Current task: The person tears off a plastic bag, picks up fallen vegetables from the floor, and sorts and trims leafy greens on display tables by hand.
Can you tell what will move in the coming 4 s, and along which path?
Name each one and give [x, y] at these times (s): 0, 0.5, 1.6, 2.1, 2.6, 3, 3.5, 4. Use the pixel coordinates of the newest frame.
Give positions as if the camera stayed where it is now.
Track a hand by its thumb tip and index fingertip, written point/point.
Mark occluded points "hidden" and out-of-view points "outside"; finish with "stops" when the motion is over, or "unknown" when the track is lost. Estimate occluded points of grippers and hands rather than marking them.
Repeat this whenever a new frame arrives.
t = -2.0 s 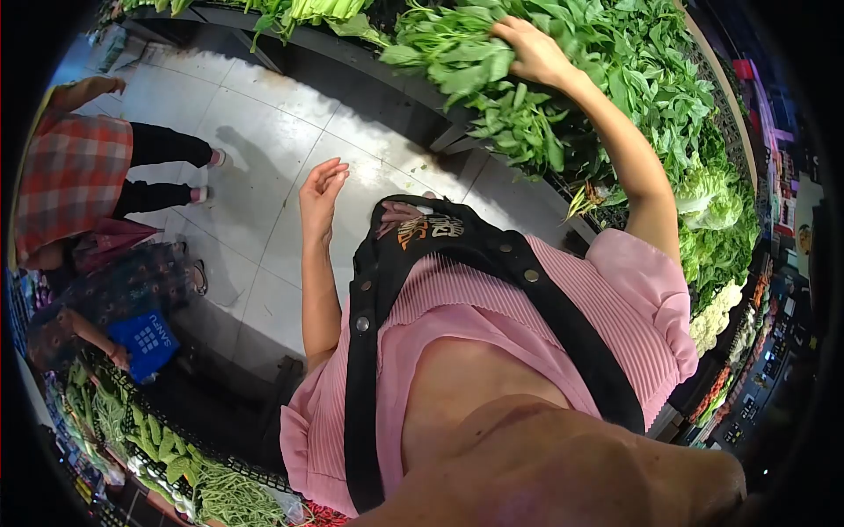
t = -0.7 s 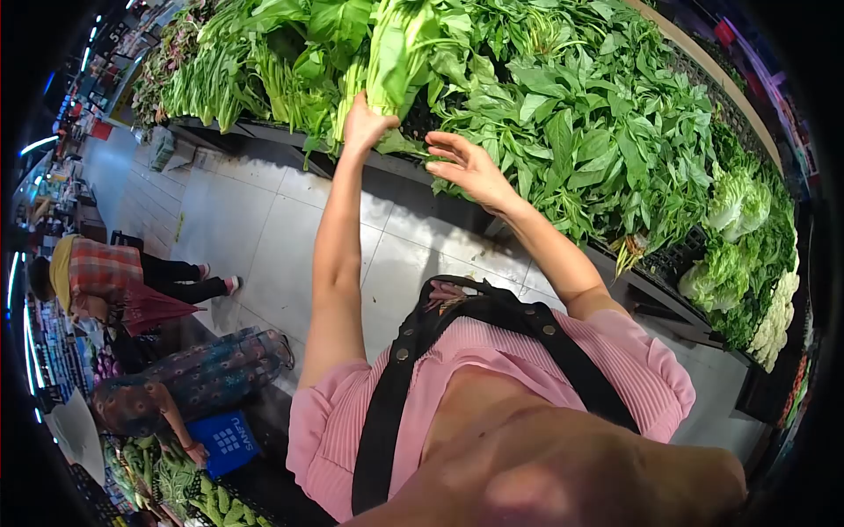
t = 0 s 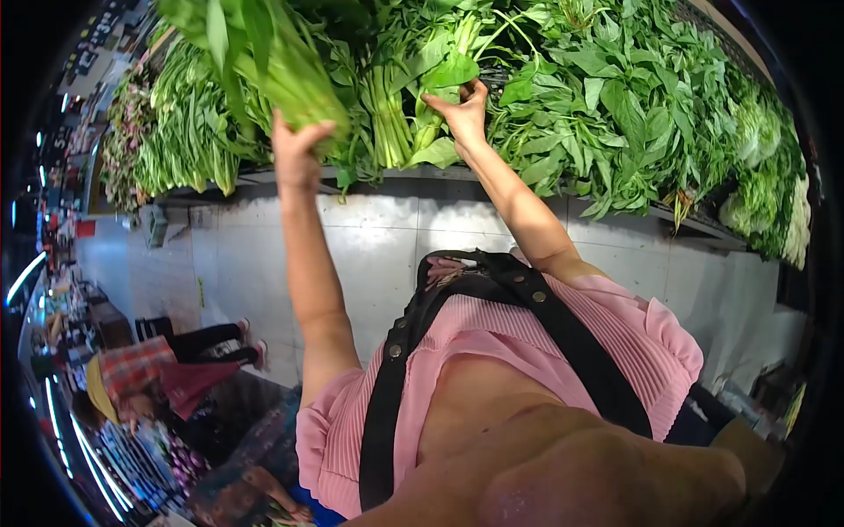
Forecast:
pale-stemmed water spinach bunch: hidden hidden hidden hidden hidden [455, 99] [485, 100] [452, 66]
leafy water spinach bunch: [270, 59] [272, 37] [283, 25] [272, 67] [265, 108] stops
long-stemmed water spinach bunch: [435, 79] [345, 58] [347, 82] [347, 78] [347, 75] [346, 72] [336, 94] [355, 62]
left hand: [324, 119]/[306, 87] [345, 94]/[251, 82] [326, 68]/[244, 69] unknown
right hand: [423, 98]/[462, 76] [338, 106]/[344, 59] outside unknown

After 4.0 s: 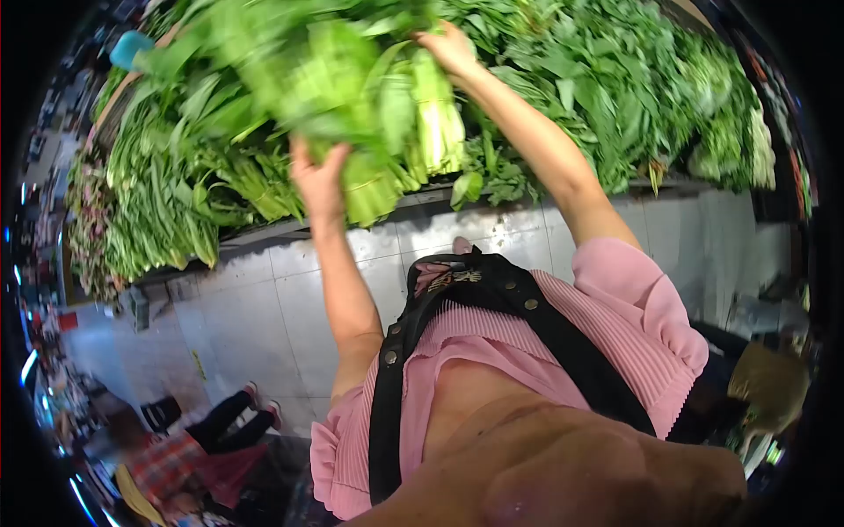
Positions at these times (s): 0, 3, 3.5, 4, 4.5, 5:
pale-stemmed water spinach bunch: [433, 92] [446, 116] stops
leafy water spinach bunch: [251, 165] [283, 125] [247, 137] [209, 153] [246, 191] [233, 185]
long-stemmed water spinach bunch: [336, 105] hidden hidden hidden hidden [329, 134]
left hand: [345, 142]/[317, 118] [264, 191]/[237, 154] unknown
right hand: [411, 35]/[417, 24] [230, 70]/[224, 65] unknown

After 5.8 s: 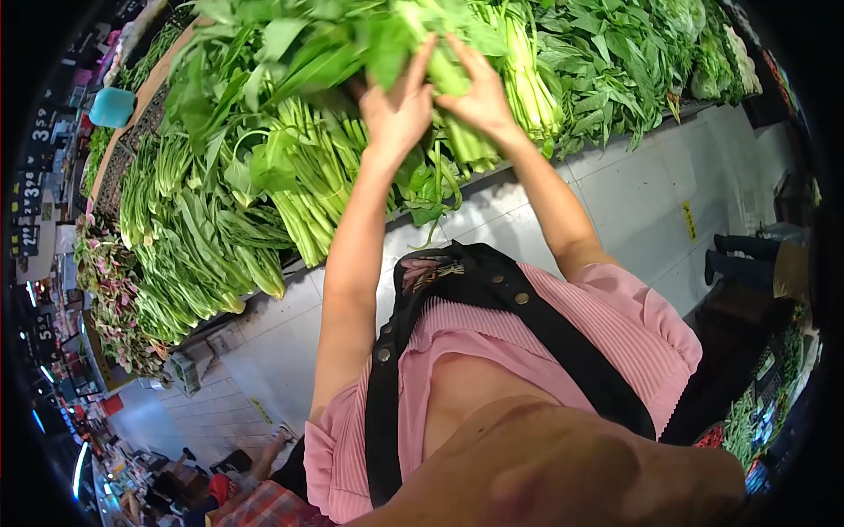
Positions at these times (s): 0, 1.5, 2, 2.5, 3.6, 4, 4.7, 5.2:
long-stemmed water spinach bunch: [442, 72] [450, 126] [450, 126] [447, 106] [471, 78] stops
tied amaranth bunch with brown roots: hidden hidden hidden hidden hidden hidden [702, 40] outside
left hand: [426, 87]/[428, 43] [320, 236]/[265, 229] [328, 376]/[320, 370] [351, 379]/[352, 376] [517, 272]/[517, 262] [641, 223]/[639, 208] [694, 102]/[697, 88] outside
right hand: [437, 94]/[448, 36] [347, 229]/[330, 219] [277, 226]/[263, 204] [440, 134]/[474, 102] [650, 265]/[652, 256] [701, 148]/[707, 136] [682, 80]/[696, 75] [623, 6]/[637, 0]

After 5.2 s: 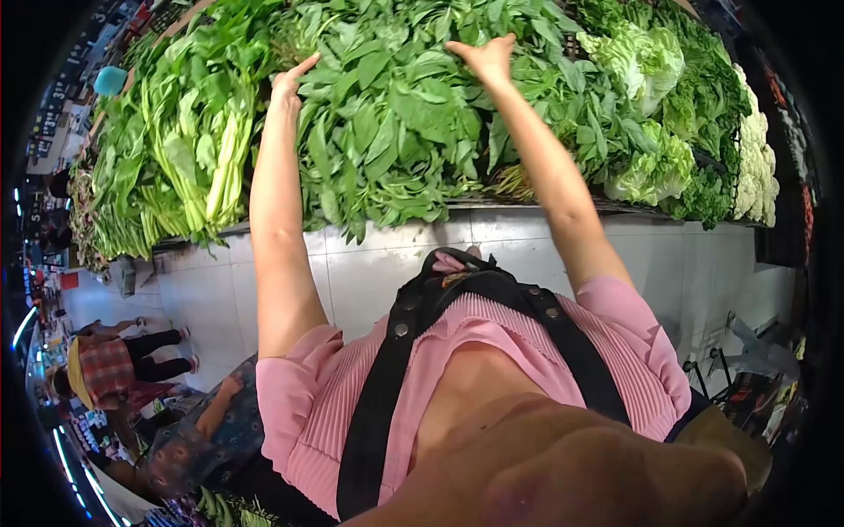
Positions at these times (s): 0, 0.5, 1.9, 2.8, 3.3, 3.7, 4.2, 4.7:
tied amaranth bunch with pale stems: [295, 42] [312, 35] hidden [350, 36] [350, 36] [350, 36] [350, 36] [346, 20]
tied amaranth bunch with brown roots: [481, 29] [533, 39] hidden hidden [551, 38] [523, 25] [519, 33] [526, 4]
narrow-leaved greens bunch: [336, 184] [336, 184] [336, 184] [350, 157] [375, 166] stops
left hand: [315, 57]/[311, 61] [332, 52]/[323, 51] unknown
right hand: [449, 45]/[512, 33] [519, 43]/[560, 39] unknown

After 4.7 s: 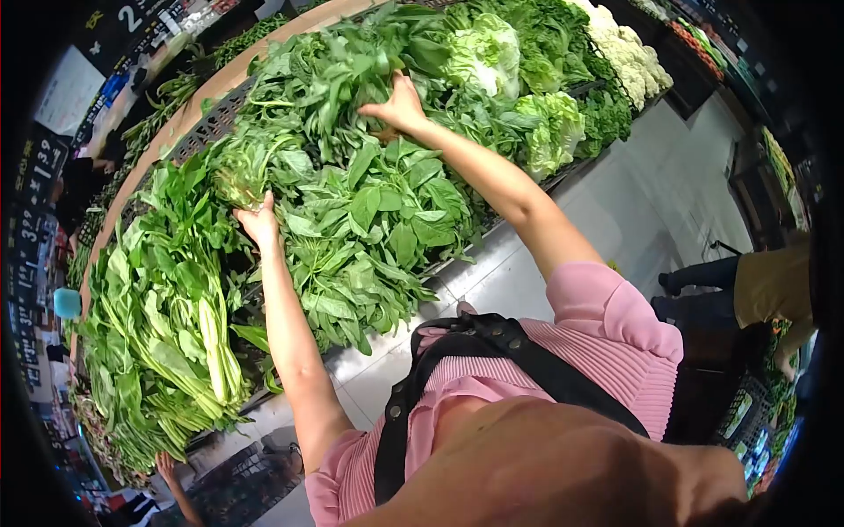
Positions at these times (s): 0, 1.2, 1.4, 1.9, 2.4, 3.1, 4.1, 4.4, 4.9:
tied amaranth bunch with pale stems: [244, 178] [246, 246] [246, 246] hidden hidden hidden hidden hidden hidden
tied amaranth bunch with brown roots: [369, 82] [387, 202] [387, 202] hidden hidden hidden hidden hidden hidden
left hand: [271, 191]/[245, 195] [435, 480]/[444, 469] [464, 488]/[464, 482] [485, 508]/[484, 507] outside outside outside outside outside
right hand: [363, 113]/[398, 70] [370, 341]/[360, 336] [355, 438]/[348, 441] [423, 414]/[425, 409] [349, 479]/[350, 476] [304, 526]/[302, 524] [225, 522]/[225, 522] [215, 515]/[216, 514] [137, 496]/[135, 492]

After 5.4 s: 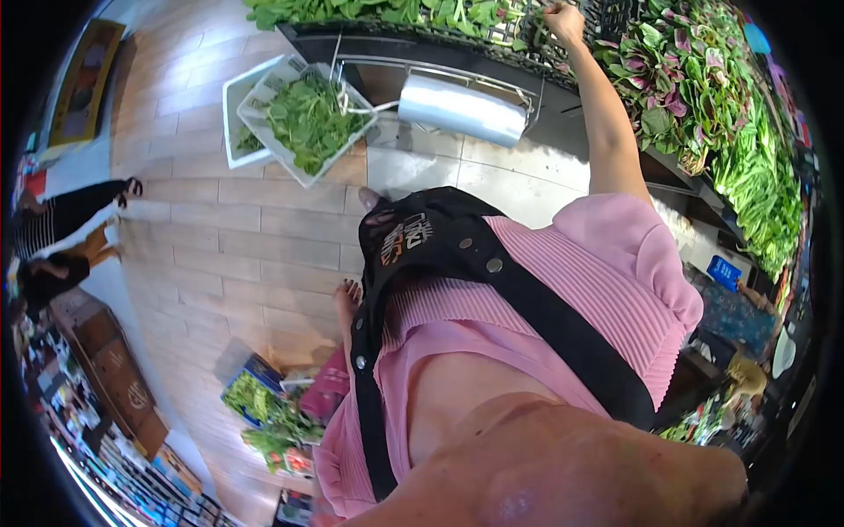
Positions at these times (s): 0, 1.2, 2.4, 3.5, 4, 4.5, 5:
small leaf scraps: [541, 26] [509, 8] outside outside [249, 88] hidden hidden
left hand: [344, 281]/[347, 277] [292, 191]/[296, 191] [293, 221]/[295, 220] [249, 249]/[254, 247] [211, 297]/[214, 296] [165, 260]/[170, 258] [132, 165]/[135, 164]
right hand: [533, 10]/[542, 6] [519, 14]/outside outside outside [244, 89]/[252, 83] [217, 116]/[222, 114] [216, 97]/[220, 91]

